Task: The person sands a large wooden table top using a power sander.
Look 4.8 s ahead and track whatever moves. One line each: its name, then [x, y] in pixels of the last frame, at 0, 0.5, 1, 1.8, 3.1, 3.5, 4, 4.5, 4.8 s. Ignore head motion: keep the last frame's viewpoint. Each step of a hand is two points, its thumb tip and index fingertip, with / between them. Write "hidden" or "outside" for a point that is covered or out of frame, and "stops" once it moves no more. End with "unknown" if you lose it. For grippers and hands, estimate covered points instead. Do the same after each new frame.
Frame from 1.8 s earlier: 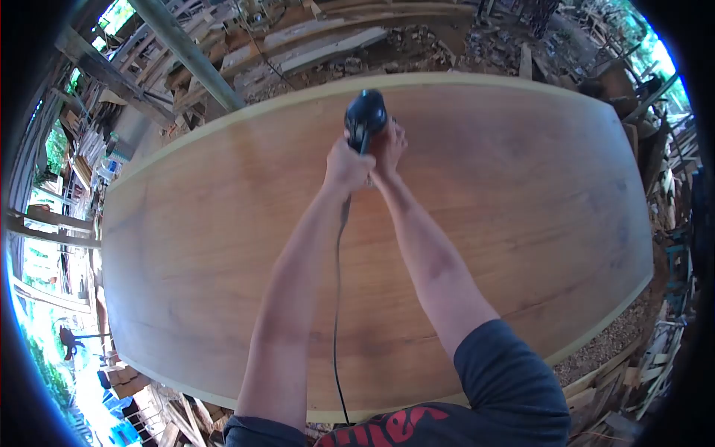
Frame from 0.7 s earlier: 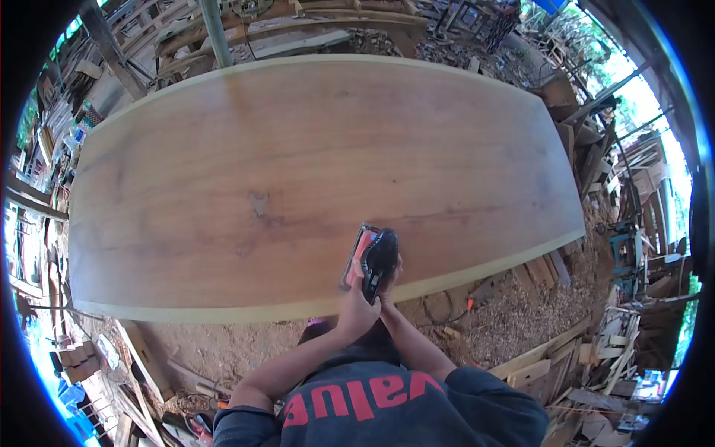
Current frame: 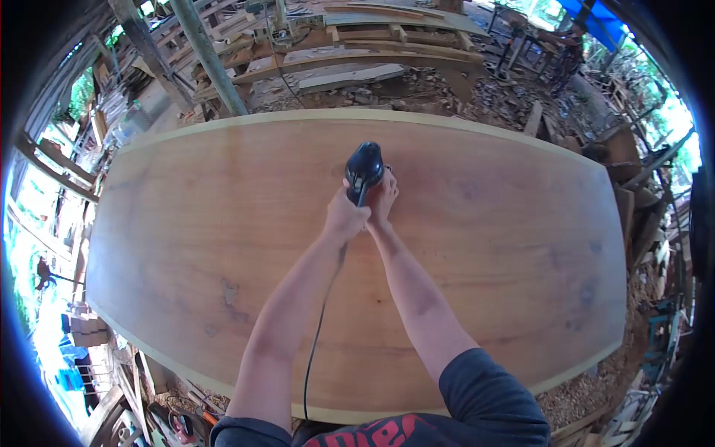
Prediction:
black and red corded power sander: [365, 171] [368, 174] [406, 386] [441, 152] [473, 321] [482, 166] [493, 217] [494, 395] [507, 358]
left hand: [365, 208]/[356, 197] [377, 217]/[365, 210] [406, 419]/[394, 399] [445, 192]/[437, 182] [472, 365]/[465, 342] [484, 201]/[478, 193] [491, 257]/[485, 250] [484, 425]/[481, 402] [505, 395]/[501, 371]
right hand: [363, 181]/[377, 166] [358, 187]/[373, 177] [399, 388]/[425, 367] [432, 167]/[448, 154] [461, 319]/[485, 304] [469, 177]/[481, 168] [478, 226]/[493, 215] [480, 397]/[507, 378] [499, 351]/[518, 340]

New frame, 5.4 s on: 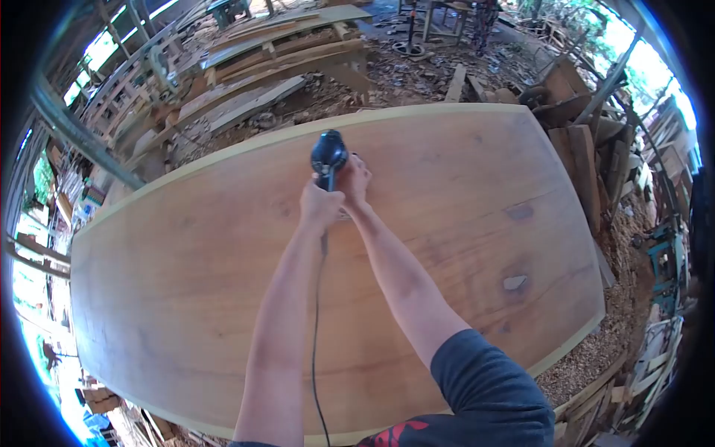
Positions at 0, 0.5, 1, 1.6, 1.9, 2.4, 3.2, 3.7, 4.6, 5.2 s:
black and red corded power sander: [330, 156] [360, 248] [415, 414] [402, 165] [398, 144] [460, 292] [488, 286] [441, 131] [531, 356] [501, 183]
left hand: [339, 196]/[331, 192] [371, 298]/[361, 291] outside/[399, 427] [413, 203]/[405, 198] [410, 181]/[400, 176] [471, 335]/[457, 325] [499, 330]/[484, 311] [460, 161]/[454, 161] [537, 386]/[524, 369] [512, 219]/[501, 205]
right hand: [326, 173]/[339, 155] [351, 261]/[367, 238] [404, 411]/[427, 394] [396, 180]/[406, 164] [388, 164]/[396, 151] [447, 307]/[462, 280] [474, 290]/[489, 267] [433, 143]/[440, 134] [518, 359]/[537, 334] [489, 195]/[500, 179]

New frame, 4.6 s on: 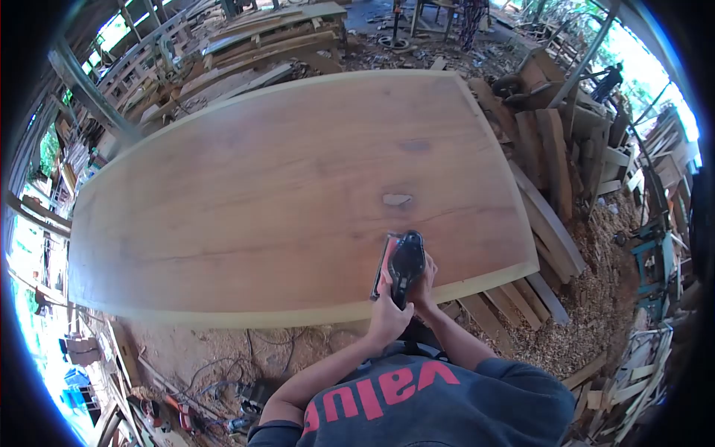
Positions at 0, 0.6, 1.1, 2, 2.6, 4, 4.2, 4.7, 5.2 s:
black and red corded power sander: [401, 263] [382, 116] [373, 82] [455, 242] [410, 93] [499, 231] [499, 230] [499, 237] [468, 175]
left hand: [408, 297]/[389, 272] [384, 138]/[376, 130] [383, 100]/[378, 101] [465, 279]/[443, 253] [420, 111]/[410, 104] [506, 265]/[490, 249] [506, 265]/[494, 255] [511, 267]/[503, 262] [489, 204]/[478, 197]
right hand: [393, 269]/[413, 245] [378, 129]/[389, 117] [367, 96]/[375, 91] [447, 246]/[460, 231] [408, 105]/[413, 97] [486, 245]/[496, 228] [488, 244]/[496, 227] [492, 247]/[501, 225] [457, 187]/[464, 170]

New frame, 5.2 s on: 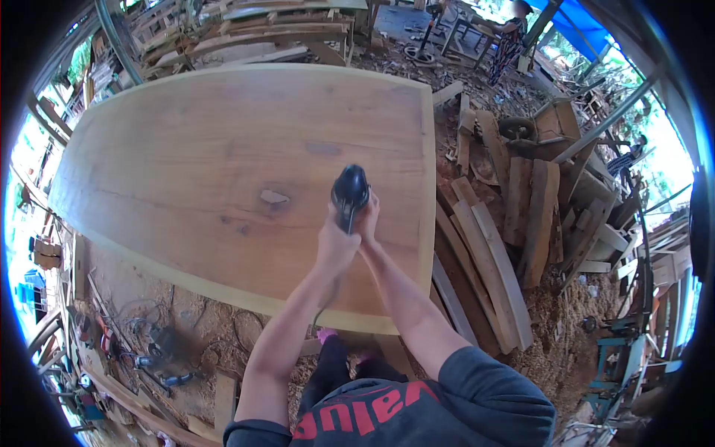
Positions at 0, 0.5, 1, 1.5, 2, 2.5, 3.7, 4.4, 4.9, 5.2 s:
black and red corded power sander: [351, 193] [354, 187] [409, 257] [381, 143] [377, 142] [389, 140] [307, 116] [428, 123] [378, 105] [303, 88]
left hand: [353, 233]/[345, 220] [365, 229]/[350, 217] [422, 292]/[409, 284] [402, 172]/[380, 157] [413, 181]/[381, 175] [352, 312]/[346, 315] [351, 188]/[324, 190] [449, 171]/[436, 168] [376, 147]/[356, 150] [356, 145]/[331, 145]
right hand: [342, 204]/[360, 187] [345, 205]/[355, 190] [399, 268]/[414, 238] [376, 158]/[385, 140] [406, 147]/[403, 151] [395, 149]/[396, 149] [312, 117]/[319, 104] [439, 126]/[435, 115] [388, 110]/[390, 98] [308, 91]/[315, 80]

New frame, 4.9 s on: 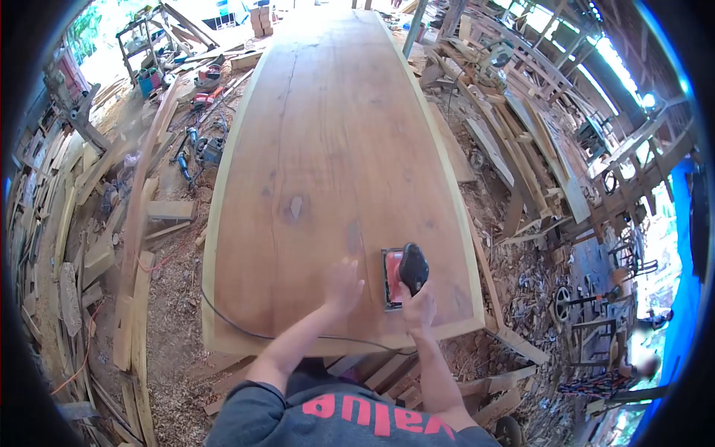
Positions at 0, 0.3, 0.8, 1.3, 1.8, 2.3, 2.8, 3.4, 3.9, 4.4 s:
black and red corded power sander: [406, 273] [406, 194] [435, 277] [455, 312] [458, 199] [473, 253] [485, 317] [450, 165] [450, 188] [460, 315]
left hand: [364, 286]/[357, 268] [367, 268]/[358, 244] [290, 320]/[278, 316] [321, 281]/[312, 290] [387, 256]/[378, 245] [382, 256]/[374, 245] [375, 320]/[367, 297] [368, 286]/[372, 241] [371, 274]/[379, 243] [368, 291]/[375, 240]
right hand: [402, 285]/[423, 284] [403, 200]/[422, 201] [436, 288]/[454, 283] [453, 324]/[472, 321] [458, 204]/[474, 204] [476, 262]/[491, 259] [485, 327]/[495, 331] [451, 162]/[465, 171] [451, 186]/[463, 198] [461, 329]/[473, 327]

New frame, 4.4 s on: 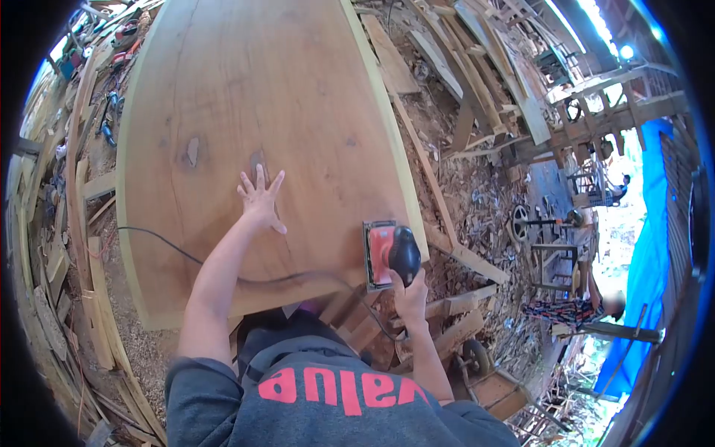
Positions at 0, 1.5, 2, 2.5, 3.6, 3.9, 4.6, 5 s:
black and red corded power sander: [392, 254] [357, 256] [325, 90] [317, 175] [281, 84] [275, 167] [265, 202] [246, 96]
left hand: [281, 233]/[281, 170] [377, 287]/[352, 275] [337, 97]/[315, 99] [331, 186]/[338, 189] [294, 81]/[299, 94] [292, 173]/[303, 180] [284, 219]/[293, 221] [260, 99]/[268, 115]
right hand: [393, 271]/[411, 267] [351, 278]/[371, 275] [329, 100]/[338, 110] [317, 191]/[340, 191] [279, 92]/[302, 98] [272, 181]/[289, 183] [258, 223]/[284, 224] [239, 104]/[265, 114]

